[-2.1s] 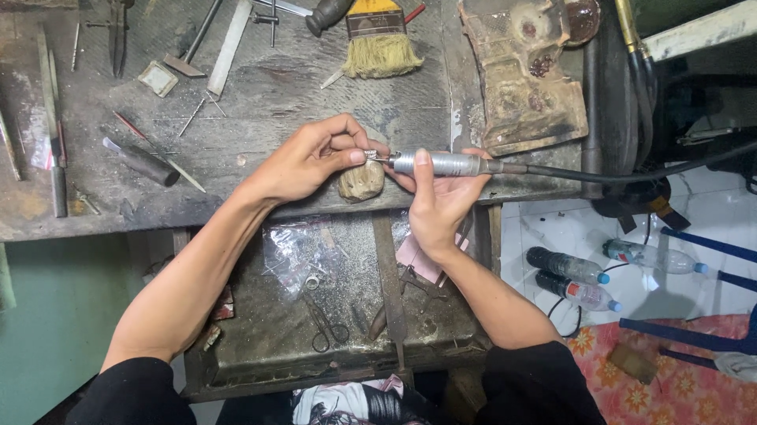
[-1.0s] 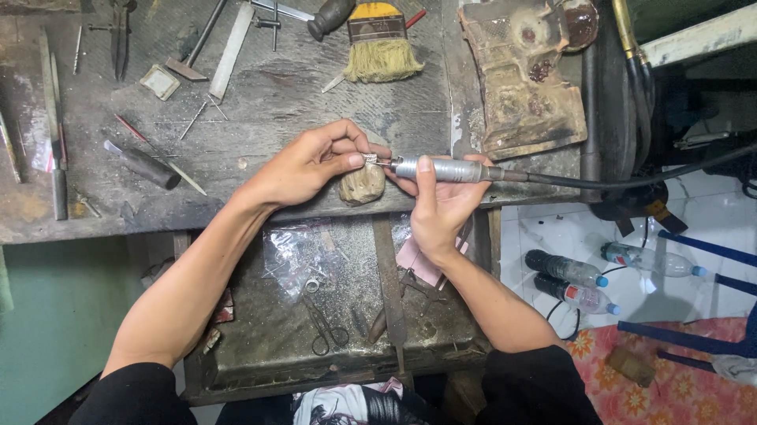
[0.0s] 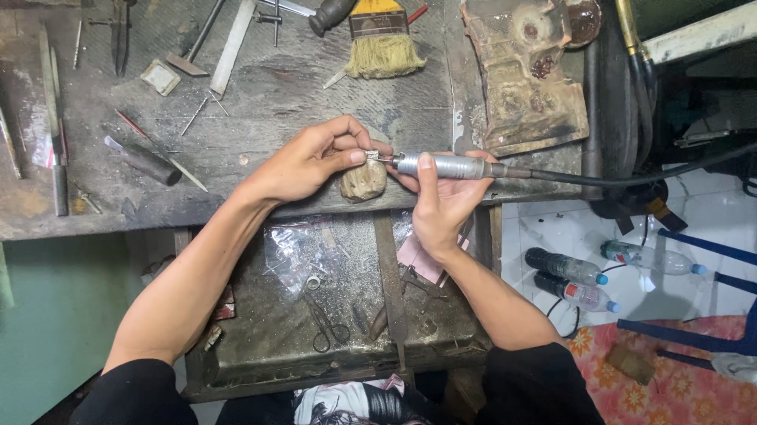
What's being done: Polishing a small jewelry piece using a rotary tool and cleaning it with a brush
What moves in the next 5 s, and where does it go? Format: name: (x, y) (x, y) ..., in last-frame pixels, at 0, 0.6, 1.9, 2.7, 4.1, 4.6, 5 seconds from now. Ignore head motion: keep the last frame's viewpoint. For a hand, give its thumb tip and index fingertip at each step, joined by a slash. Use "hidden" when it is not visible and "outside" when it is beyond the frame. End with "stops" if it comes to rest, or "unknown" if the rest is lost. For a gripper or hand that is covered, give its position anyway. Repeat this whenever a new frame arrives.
silver rotary tool handpiece with black cable: (450, 166) (452, 169) (450, 168) (451, 168) (451, 168) (465, 161) (517, 102)
right hand: (424, 156)/(466, 152) (431, 157)/(467, 152) (427, 156)/(466, 152) (425, 155)/(468, 149) (427, 158)/(467, 152) (449, 148)/(482, 143) (515, 101)/(513, 98)

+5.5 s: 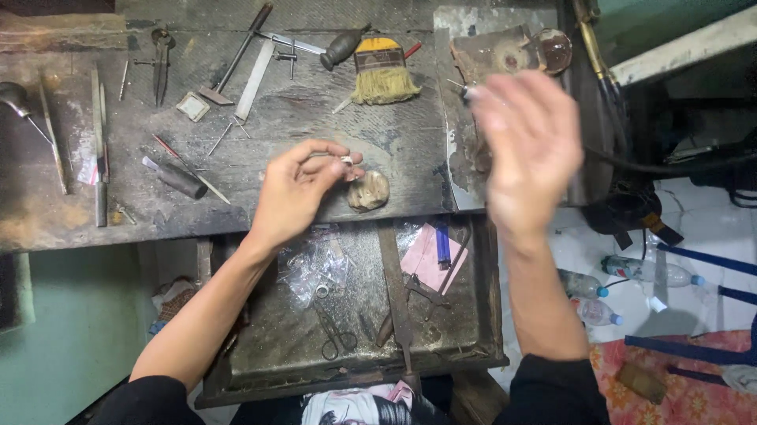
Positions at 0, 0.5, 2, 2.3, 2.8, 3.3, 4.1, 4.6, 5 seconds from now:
silver rotary tool handpiece with black cable: (475, 94) (500, 106) stops
small silver ring: (347, 161) (346, 239) (347, 246) (327, 240) (301, 268) (322, 281) (308, 277) (307, 265) (306, 261)
yellow paintbrush: (382, 71) (382, 71) (401, 245) (383, 254) (386, 224) (433, 187) (349, 199) (293, 207) (315, 243)
left hand: (343, 165)/(347, 153) (345, 243)/(338, 206) (347, 257)/(342, 217) (323, 248)/(323, 229) (319, 264)/(323, 262) (323, 293)/(324, 274) (315, 282)/(302, 277) (310, 272)/(307, 273) (306, 270)/(311, 267)
right hand: (486, 106)/(518, 72) (379, 108)/(366, 14) (406, 252)/(420, 241) (387, 266)/(405, 253) (386, 236)/(372, 217) (457, 199)/(427, 183) (327, 157)/(313, 119) (335, 214)/(306, 199) (335, 250)/(321, 245)

